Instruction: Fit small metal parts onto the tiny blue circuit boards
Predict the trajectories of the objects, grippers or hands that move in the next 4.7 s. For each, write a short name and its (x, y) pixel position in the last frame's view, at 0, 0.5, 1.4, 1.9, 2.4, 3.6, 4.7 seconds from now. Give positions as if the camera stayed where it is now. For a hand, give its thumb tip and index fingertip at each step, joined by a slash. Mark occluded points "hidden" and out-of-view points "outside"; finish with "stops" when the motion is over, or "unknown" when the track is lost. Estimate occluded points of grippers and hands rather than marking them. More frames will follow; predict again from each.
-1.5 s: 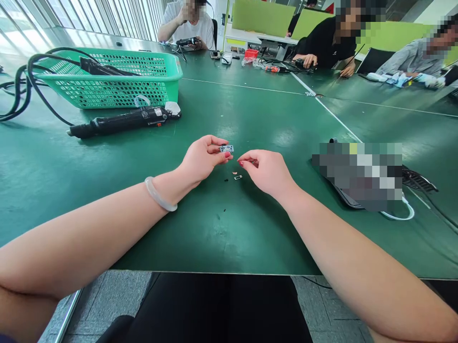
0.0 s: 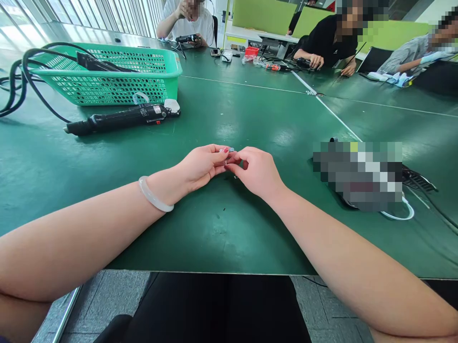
tiny blue circuit board: (231, 151) (230, 157) stops
tiny silver metal part: (235, 172) (235, 172) (234, 173) (239, 161) hidden hidden hidden
left hand: (231, 153)/(233, 153) (234, 162)/(230, 153) (231, 162)/(228, 153) (233, 165)/(229, 156) (235, 168)/(227, 157) (236, 164)/(225, 156) (236, 161)/(229, 157)
right hand: (229, 165)/(229, 167) (246, 153)/(239, 159) (238, 171)/(237, 174) (245, 161)/(243, 167) (240, 158)/(240, 165) (239, 159)/(239, 164) (242, 156)/(236, 161)

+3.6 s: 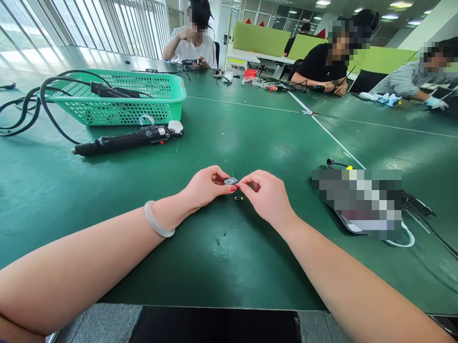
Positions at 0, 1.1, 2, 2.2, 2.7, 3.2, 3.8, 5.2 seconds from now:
tiny blue circuit board: (230, 181) (231, 181) (230, 178) (230, 178) (230, 179) (232, 183) (234, 188) (214, 178)
small rectangular metal bracket: (239, 198) (239, 198) (237, 199) (240, 199) (242, 196) (243, 193) (238, 189) hidden
left hand: (237, 189)/(227, 180) (238, 186)/(231, 181) (236, 185)/(230, 177) (236, 186)/(230, 178) (236, 186)/(230, 178) (238, 192)/(231, 182) (238, 198)/(234, 187) (220, 182)/(221, 177)
right hand: (241, 183)/(241, 188) (243, 181)/(238, 185) (243, 196)/(240, 200) (248, 192)/(238, 200) (250, 195)/(240, 200) (253, 189)/(249, 196) (243, 185)/(239, 192) (227, 189)/(232, 187)

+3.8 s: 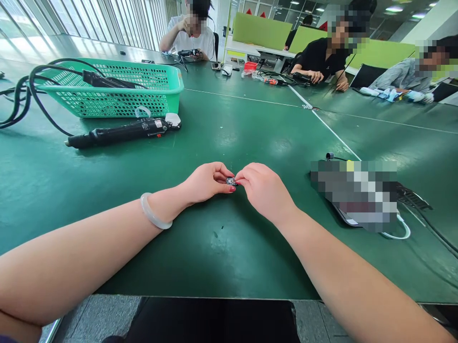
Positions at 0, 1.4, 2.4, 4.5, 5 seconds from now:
tiny blue circuit board: (231, 181) (211, 171) (146, 163) hidden hidden
left hand: (236, 191)/(231, 180) (217, 176)/(218, 171) (154, 166)/(151, 164) (225, 163)/(226, 167) (223, 167)/(226, 166)
right hand: (241, 178)/(236, 185) (225, 183)/(230, 180) (237, 175)/(234, 172) unknown

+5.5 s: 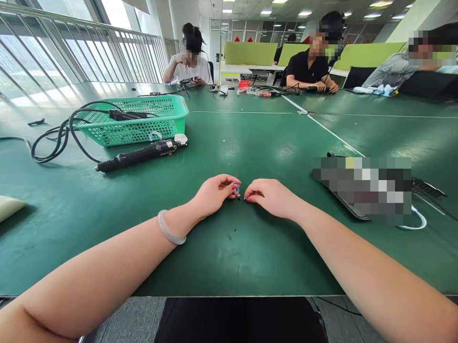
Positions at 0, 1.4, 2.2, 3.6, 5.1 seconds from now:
tiny blue circuit board: (235, 189) (239, 186) (228, 177) (236, 188) (234, 185)
left hand: (236, 185)/(240, 185) (243, 194)/(245, 180) (234, 183)/(236, 172) (234, 184)/(237, 187) (231, 183)/(234, 180)
right hand: (250, 197)/(246, 202) (248, 186)/(243, 192) (242, 191)/(240, 194) (242, 188)/(236, 189) (243, 189)/(242, 195)

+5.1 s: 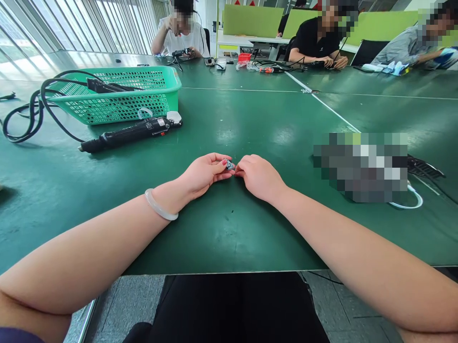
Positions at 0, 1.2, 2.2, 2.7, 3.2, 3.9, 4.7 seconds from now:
tiny blue circuit board: (230, 166) (234, 170) (235, 170) (236, 169) (238, 174) stops
tiny silver metal part: hidden (246, 180) (247, 181) (245, 175) (244, 169) hidden hidden
left hand: (227, 163)/(231, 160) (230, 166)/(238, 162) (231, 167)/(239, 164) (233, 172)/(235, 166) (239, 182)/(235, 174) stops
right hand: (240, 170)/(239, 177) (250, 177)/(247, 180) (251, 175)/(245, 181) (249, 180)/(247, 181) (244, 167)/(245, 169) (251, 176)/(250, 174) (260, 175)/(250, 179)

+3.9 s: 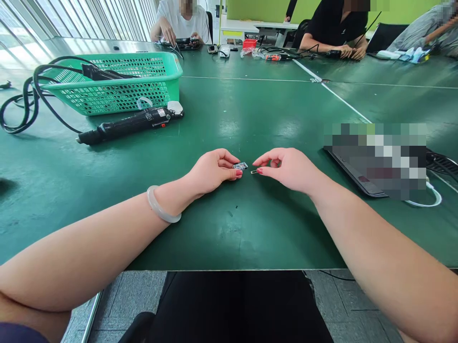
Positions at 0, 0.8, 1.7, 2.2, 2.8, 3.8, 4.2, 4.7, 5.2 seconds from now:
tiny blue circuit board: (240, 166) (240, 168) (241, 170) (240, 171) (242, 170) (242, 160) (236, 165) (176, 142) (158, 147)
small rectangular metal bracket: (254, 171) hidden (254, 162) (245, 171) hidden hidden hidden hidden hidden
left hand: (242, 174)/(238, 166) (242, 176)/(239, 166) (242, 178)/(239, 169) (243, 180)/(241, 170) (241, 176)/(239, 167) (240, 172)/(237, 154) (240, 160)/(248, 159) (187, 151)/(188, 147) (167, 154)/(150, 147)
right hand: (256, 170)/(254, 167) (266, 169)/(255, 173) (264, 158)/(259, 166) (253, 166)/(247, 174) (247, 172)/(244, 165) (245, 165)/(246, 163) (231, 169)/(237, 170) (235, 164)/(243, 157) (241, 161)/(243, 156)

